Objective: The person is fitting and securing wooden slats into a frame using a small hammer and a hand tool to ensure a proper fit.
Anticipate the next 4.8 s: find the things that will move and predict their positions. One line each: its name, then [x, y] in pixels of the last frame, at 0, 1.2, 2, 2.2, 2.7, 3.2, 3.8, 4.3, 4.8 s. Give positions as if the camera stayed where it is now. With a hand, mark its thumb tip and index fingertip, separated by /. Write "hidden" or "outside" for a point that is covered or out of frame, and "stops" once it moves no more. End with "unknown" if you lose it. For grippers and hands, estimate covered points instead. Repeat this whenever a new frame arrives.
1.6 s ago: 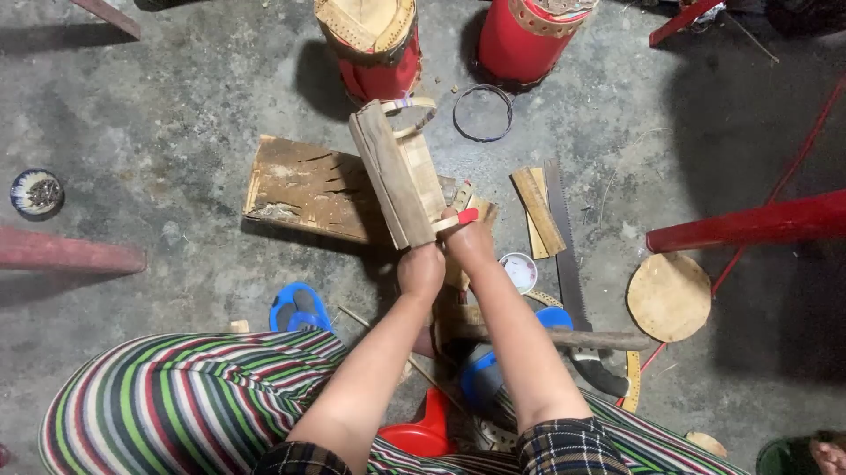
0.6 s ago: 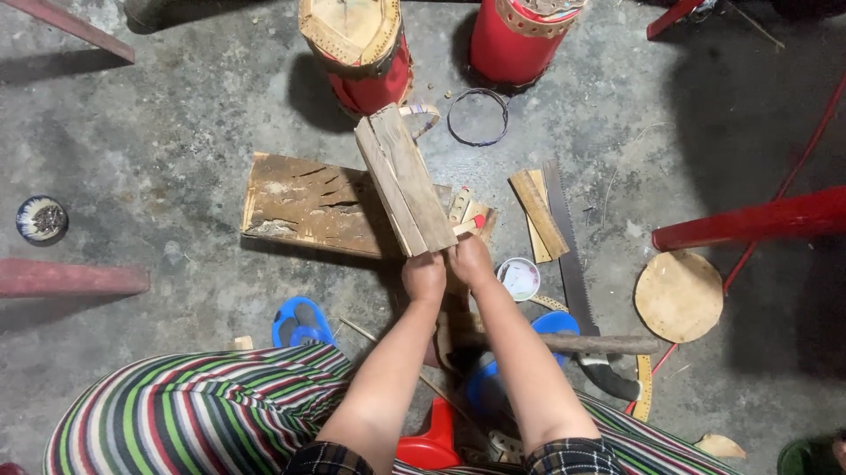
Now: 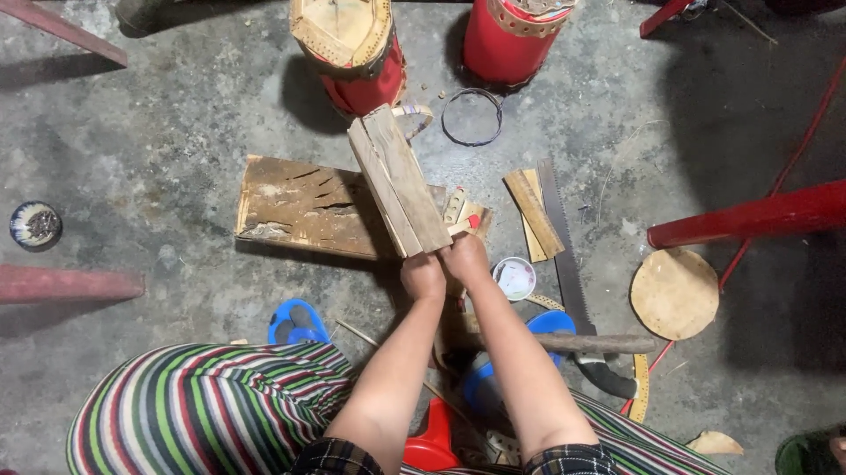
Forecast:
claw hammer with wooden handle: [553, 342] [516, 289] [487, 283] [487, 282] [491, 285] [486, 285] [490, 281] [487, 278] [513, 296]
right hand: [444, 242]/[447, 247] [503, 318]/[517, 293] [474, 300]/[482, 280] [476, 300]/[482, 281] [482, 303]/[489, 284] [479, 303]/[490, 283] [480, 300]/[489, 280] [477, 296]/[487, 278] [513, 318]/[526, 305]

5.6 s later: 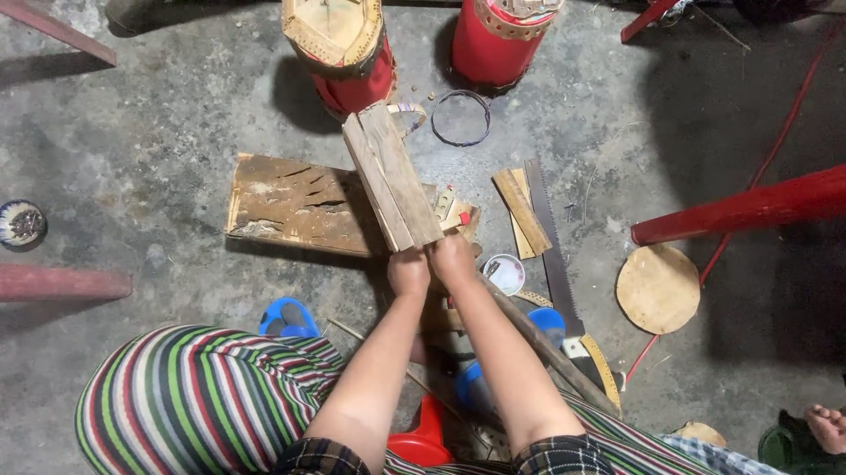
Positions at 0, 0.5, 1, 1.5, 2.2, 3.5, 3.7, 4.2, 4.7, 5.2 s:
claw hammer with wooden handle: [535, 336] [535, 336] [512, 306] [481, 271] [473, 267] [472, 266] [466, 264] stops
right hand: [432, 242]/[438, 246] [434, 246]/[444, 252] [496, 313]/[501, 288] [465, 278]/[482, 271] [462, 276]/[481, 270] [457, 277]/[480, 273] [449, 275]/[475, 270] [453, 277]/[478, 273] [448, 270]/[474, 268] [446, 275]/[473, 271]

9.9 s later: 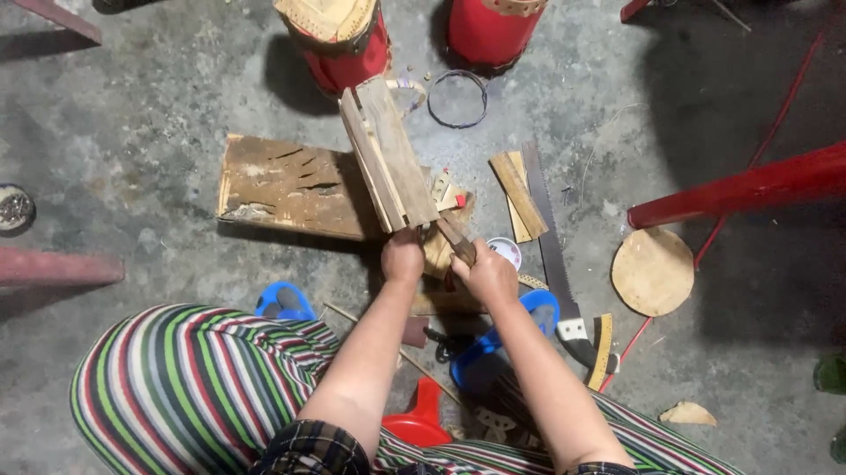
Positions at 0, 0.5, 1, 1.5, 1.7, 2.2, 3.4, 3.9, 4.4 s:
claw hammer with wooden handle: [464, 248] [460, 248] [457, 251] [455, 251] [457, 251] [459, 251] [452, 253] [459, 258] [505, 300]
right hand: [446, 259]/[474, 256] [445, 260]/[474, 256] [447, 259]/[474, 259] [445, 257]/[472, 257] [445, 257]/[473, 257] [446, 258]/[473, 259] [444, 261]/[470, 258] [449, 265]/[473, 259] [499, 303]/[516, 298]

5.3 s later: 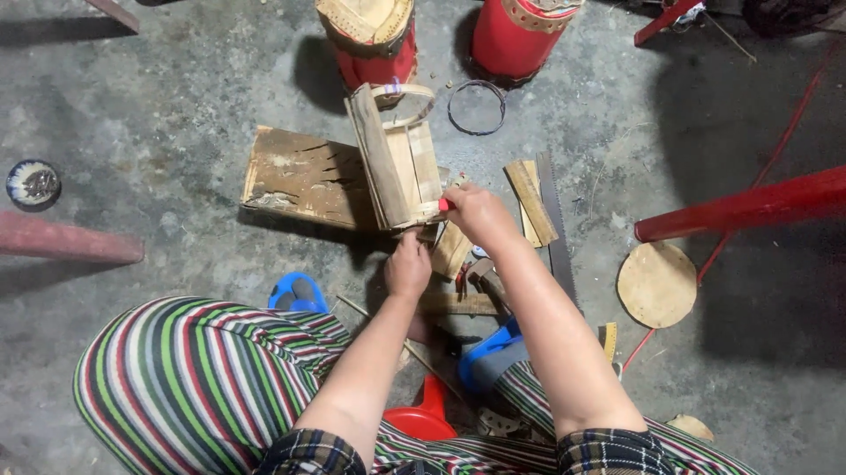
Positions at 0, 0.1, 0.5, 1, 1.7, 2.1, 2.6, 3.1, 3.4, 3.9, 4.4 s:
claw hammer with wooden handle: [502, 301] [502, 301] [502, 301] [502, 301] [478, 282] [379, 197] [376, 185] [384, 190] [383, 194] [389, 200] [423, 243]
left hand: [420, 249]/[418, 239] [404, 247]/[401, 244] [343, 191]/[361, 210] [354, 158]/[352, 160] [347, 144]/[348, 145] [338, 144]/[342, 147] [340, 148]/[345, 150] [335, 142]/[341, 145] stops
right hand: [449, 216]/[446, 205] [446, 214]/[444, 204] [426, 229]/[434, 229] [414, 260]/[427, 225] [479, 295]/[491, 293] [389, 229]/[401, 216] [381, 228]/[399, 221] [384, 228]/[405, 224] [381, 228]/[403, 223] [385, 230]/[407, 227] [426, 260]/[437, 243]

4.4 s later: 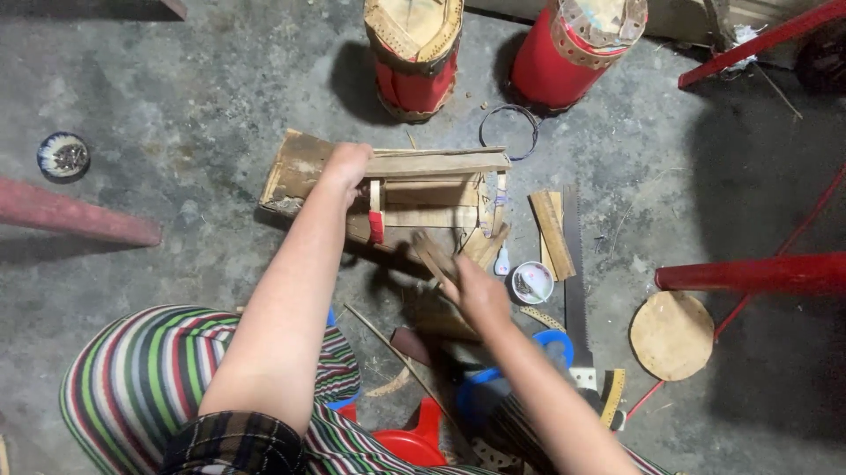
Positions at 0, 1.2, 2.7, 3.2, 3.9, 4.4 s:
wooden slat drum frame with hoops: [436, 185] [409, 180] [408, 181] [397, 181] stops
claw hammer with wooden handle: [444, 270] [541, 375] stops
left hand: [368, 154]/[366, 155] [352, 134]/[353, 132] [463, 235]/[458, 212] [453, 245]/[447, 245] stops
right hand: [442, 282]/[455, 266] [449, 237]/[460, 249] [451, 247]/[456, 245] [557, 282]/[559, 278] [521, 289]/[520, 290] [518, 291]/[516, 287]

